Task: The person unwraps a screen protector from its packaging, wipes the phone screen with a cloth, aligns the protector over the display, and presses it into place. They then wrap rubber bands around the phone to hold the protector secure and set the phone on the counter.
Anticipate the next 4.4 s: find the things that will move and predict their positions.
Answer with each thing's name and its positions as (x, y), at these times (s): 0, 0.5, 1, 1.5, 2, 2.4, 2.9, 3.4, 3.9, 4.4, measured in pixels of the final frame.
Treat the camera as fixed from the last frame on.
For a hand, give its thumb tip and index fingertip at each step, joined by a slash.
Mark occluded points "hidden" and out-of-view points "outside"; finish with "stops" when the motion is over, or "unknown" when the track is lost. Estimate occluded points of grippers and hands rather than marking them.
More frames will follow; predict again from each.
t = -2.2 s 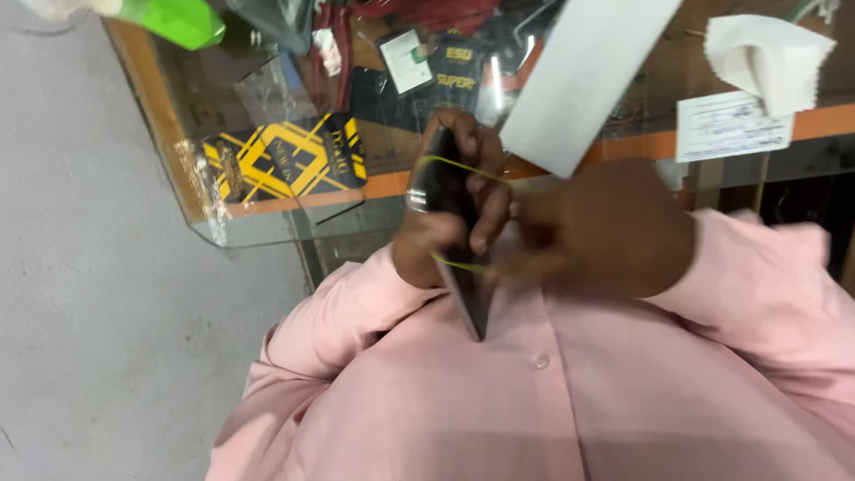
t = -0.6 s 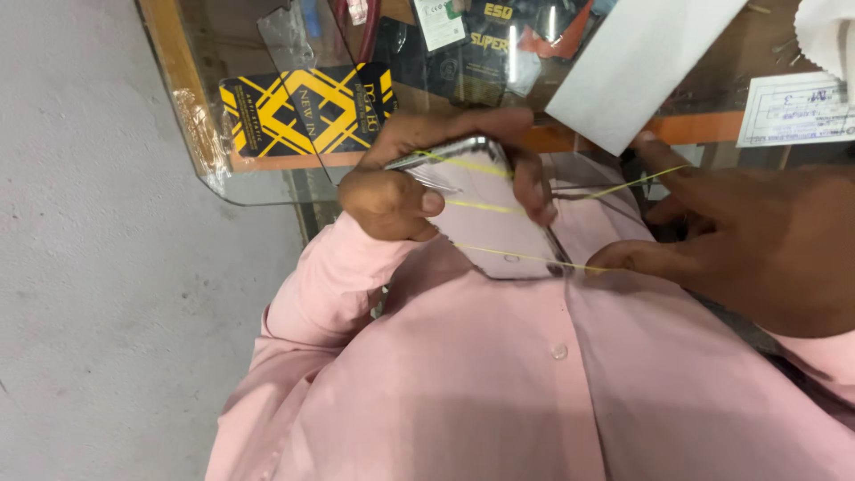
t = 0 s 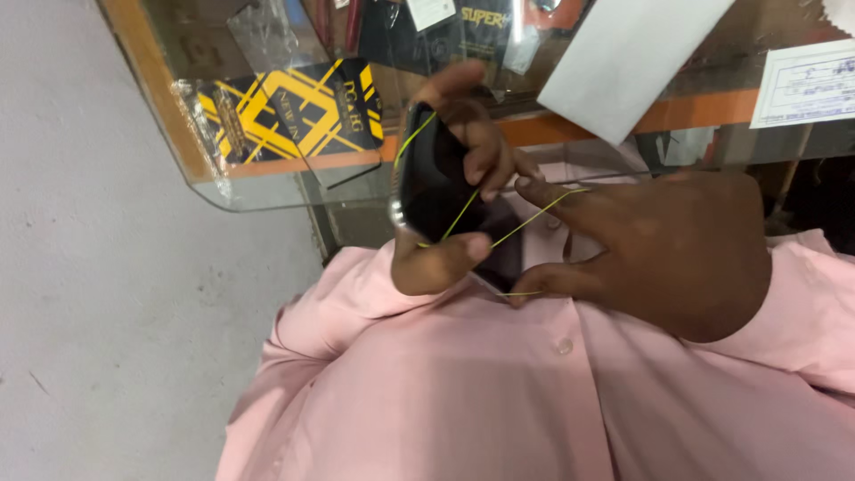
black smartphone: (454, 200) (454, 239) (481, 228) (541, 234) (455, 155) (564, 213) (562, 224) (533, 224) (542, 273) (555, 289)
yellow-green rubber band: (488, 227) (469, 272) (502, 265) (545, 241) (470, 165) (550, 225) (542, 220) (522, 220) (531, 263) (552, 251)
yellow-green rubber band: hidden hidden hidden hidden hidden (684, 107) (587, 108) (575, 119) (651, 178) (643, 267)
left hand: (486, 228)/(473, 62) (424, 328)/(516, 158) (430, 309)/(557, 163) (511, 264)/(607, 135) (473, 140)/(475, 103) (543, 124)/(559, 145) (556, 127)/(561, 115) (548, 104)/(544, 115) (599, 166)/(589, 176) (549, 336)/(620, 192)
right hand: (510, 295)/(532, 197) (524, 320)/(511, 237) (545, 270)/(543, 244) (803, 135)/(810, 148) outside (700, 106)/(723, 92) (617, 106)/(609, 95) (601, 119)/(608, 120) (677, 213)/(663, 246) (649, 346)/(573, 201)

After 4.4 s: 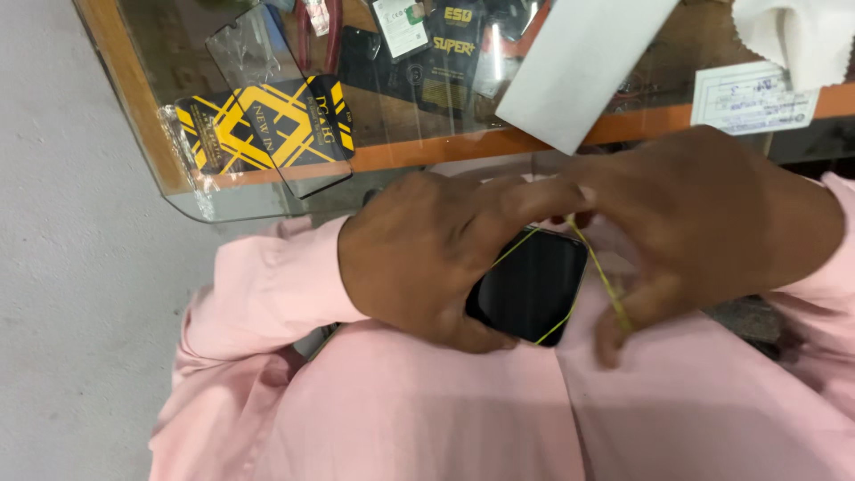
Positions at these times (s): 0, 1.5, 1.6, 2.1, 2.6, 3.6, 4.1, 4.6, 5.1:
black smartphone: (514, 287) (454, 242) (435, 252) (426, 171) (474, 279) (455, 283) (442, 165) (396, 173) (419, 197)
yellow-green rubber band: (510, 251) (474, 277) (460, 275) (446, 202) (444, 239) (442, 310) (467, 212) (452, 205) (468, 242)
yellow-green rubber band: (598, 267) (500, 207) (489, 216) (521, 155) (518, 233) (517, 228) (530, 134) (494, 159) (512, 186)
left hand: (513, 337)/(566, 191) (440, 284)/(496, 248) (413, 287)/(491, 267) (442, 276)/(456, 137) (437, 338)/(521, 264) (417, 334)/(501, 290) (453, 248)/(495, 148) (433, 245)/(473, 142) (431, 245)/(494, 163)
right hand: (612, 348)/(535, 210) (530, 276)/(587, 257) (536, 283)/(595, 258) (586, 332)/(633, 285) (565, 271)/(635, 249) (586, 269)/(634, 246) (612, 361)/(579, 232) (544, 340)/(544, 241) (653, 233)/(611, 214)

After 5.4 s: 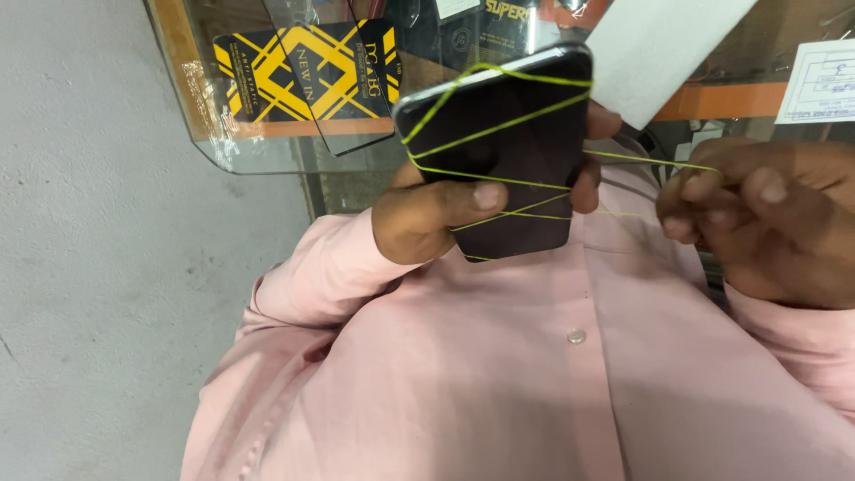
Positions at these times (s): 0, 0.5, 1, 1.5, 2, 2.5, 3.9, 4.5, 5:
black smartphone: (501, 154) (507, 164) (461, 125) (376, 20) outside (432, 61) (619, 10) (625, 14) (629, 127)
yellow-green rubber band: (518, 212) (530, 223) (550, 146) (498, 23) outside (522, 48) (632, 14) (633, 14) (668, 160)
yellow-green rubber band: (561, 167) (569, 181) (488, 153) (411, 15) outside (418, 28) (574, 16) (594, 13) (623, 132)
left hand: (500, 202)/(572, 132) (499, 228)/(571, 143) (501, 191)/(558, 71) (438, 71)/outside (422, 41)/outside (374, 46)/outside outside outside (585, 195)/(599, 115)
right hand: (767, 181)/(702, 202) (758, 249)/(737, 242) (553, 350)/(574, 239) (525, 263)/(543, 184) (536, 260)/(633, 185) (492, 333)/(561, 223) (701, 111)/outside (750, 99)/outside (721, 185)/(706, 125)

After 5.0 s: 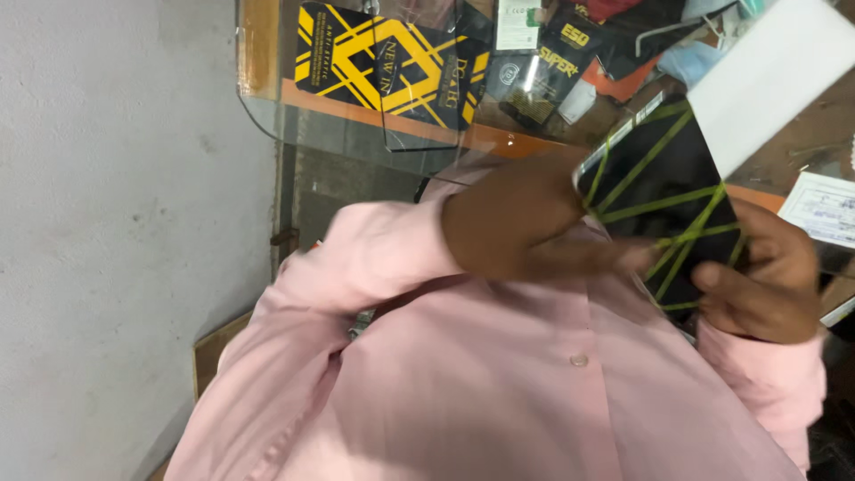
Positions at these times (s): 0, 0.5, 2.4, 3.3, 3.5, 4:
black smartphone: (661, 200) outside outside outside outside outside
yellow-green rubber band: (688, 238) hidden outside outside outside outside
yellow-green rubber band: (655, 203) hidden outside outside outside outside
right hand: (714, 267)/(707, 213) outside unknown

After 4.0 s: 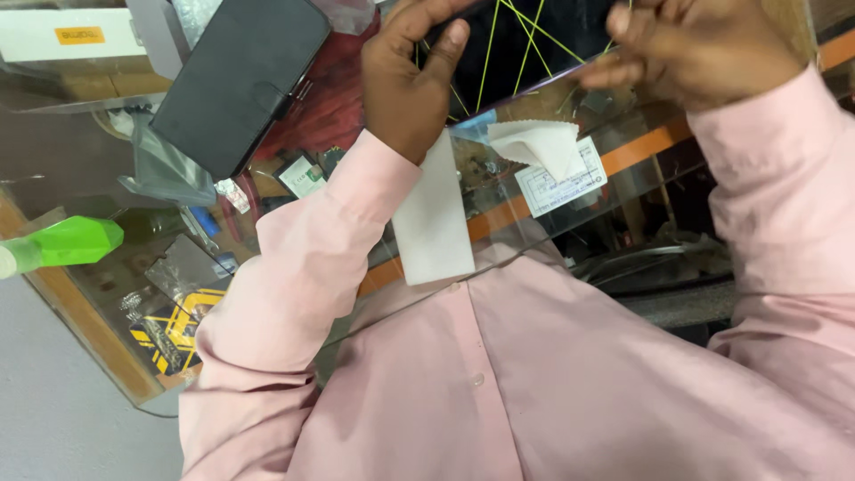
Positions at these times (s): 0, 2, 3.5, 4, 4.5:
black smartphone: (524, 40) outside (253, 208) outside (503, 170)
yellow-green rubber band: (528, 33) outside hidden hidden hidden
yellow-green rubber band: (558, 43) outside hidden hidden hidden
purple phone case: (528, 53) outside (246, 208) outside (495, 187)
left hand: (466, 30)/(472, 1) (216, 444)/(204, 400) (213, 110)/(290, 152) outside (561, 97)/(560, 108)
right hand: (623, 16)/(624, 23) (493, 313)/(507, 265) unknown

